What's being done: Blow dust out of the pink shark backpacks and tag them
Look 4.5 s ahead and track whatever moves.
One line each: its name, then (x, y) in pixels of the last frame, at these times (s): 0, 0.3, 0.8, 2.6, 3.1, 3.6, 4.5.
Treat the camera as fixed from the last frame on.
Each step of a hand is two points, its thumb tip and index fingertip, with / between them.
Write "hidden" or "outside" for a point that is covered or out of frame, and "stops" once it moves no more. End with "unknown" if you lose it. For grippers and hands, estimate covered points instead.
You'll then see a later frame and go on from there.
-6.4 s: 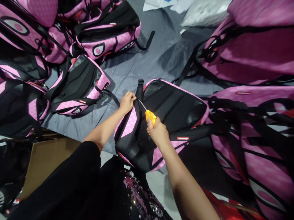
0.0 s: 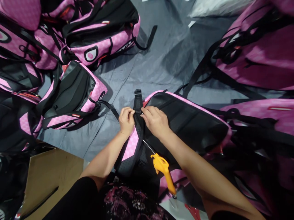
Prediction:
yellow air blow gun: (161, 165) (161, 165) (161, 165) (161, 165) (173, 181) outside (164, 208)
pink shark backpack: (172, 141) (174, 140) (169, 138) (169, 138) (157, 139) (163, 140) hidden
small black thread snips: (140, 112) (139, 113) (154, 110) hidden hidden hidden hidden
left hand: (132, 111)/(134, 114) (133, 111)/(134, 114) (112, 112)/(113, 114) (77, 164)/(77, 158) (135, 167)/(129, 149) (122, 165)/(123, 156) unknown
right hand: (142, 114)/(141, 109) (141, 114)/(140, 111) (150, 112)/(150, 109) (84, 175)/(90, 167) (164, 199)/(163, 190) outside outside/(174, 214)

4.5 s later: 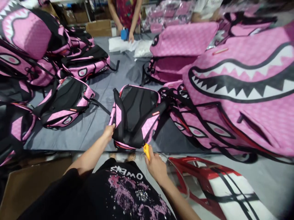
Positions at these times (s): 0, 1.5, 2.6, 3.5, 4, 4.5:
yellow air blow gun: (147, 150) (131, 166) (140, 168) (147, 148) (150, 138) (151, 149)
pink shark backpack: hidden (134, 113) (136, 122) (145, 129) (130, 122) (129, 123)
right hand: (148, 156)/(151, 147) (132, 173)/(134, 166) (136, 173)/(139, 165) unknown

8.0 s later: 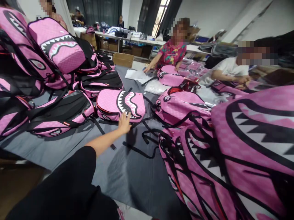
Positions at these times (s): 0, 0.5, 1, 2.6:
yellow air blow gun: hidden hidden (143, 186) (185, 125)
pink shark backpack: (120, 106) (127, 109) (110, 149) (119, 117)
left hand: (130, 127)/(130, 114) (125, 111)/(122, 113) (88, 127)/(88, 130) (126, 120)/(124, 111)

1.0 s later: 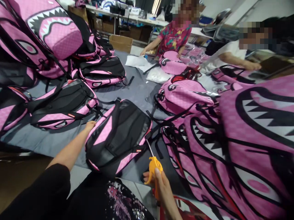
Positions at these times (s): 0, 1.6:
yellow air blow gun: (155, 167) (188, 112)
pink shark backpack: (119, 137) (125, 107)
left hand: (96, 118)/(96, 121) (132, 110)/(130, 101)
right hand: (158, 168)/(151, 169) (187, 105)/(184, 107)

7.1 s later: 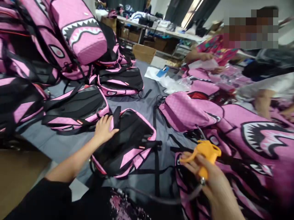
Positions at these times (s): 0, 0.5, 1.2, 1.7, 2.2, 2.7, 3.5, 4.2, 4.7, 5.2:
yellow air blow gun: (206, 153) (132, 200) (121, 154) (149, 193) (151, 218) outside (124, 203) (126, 217) outside outside
pink shark backpack: (124, 144) (120, 157) (119, 156) (117, 161) (128, 159) (128, 162) (127, 158) (127, 156) (128, 158) (124, 155)
left hand: (120, 132)/(114, 119) (101, 154)/(103, 143) (97, 144)/(101, 151) (110, 176)/(112, 160) (116, 174)/(119, 174) (114, 179)/(112, 168) (99, 151)/(106, 159) (101, 146)/(115, 160) (106, 150)/(116, 162) (106, 189)/(121, 183)
right hand: (196, 155)/(194, 153) (129, 200)/(129, 191) (120, 157)/(122, 158) (150, 193)/(155, 189) unknown

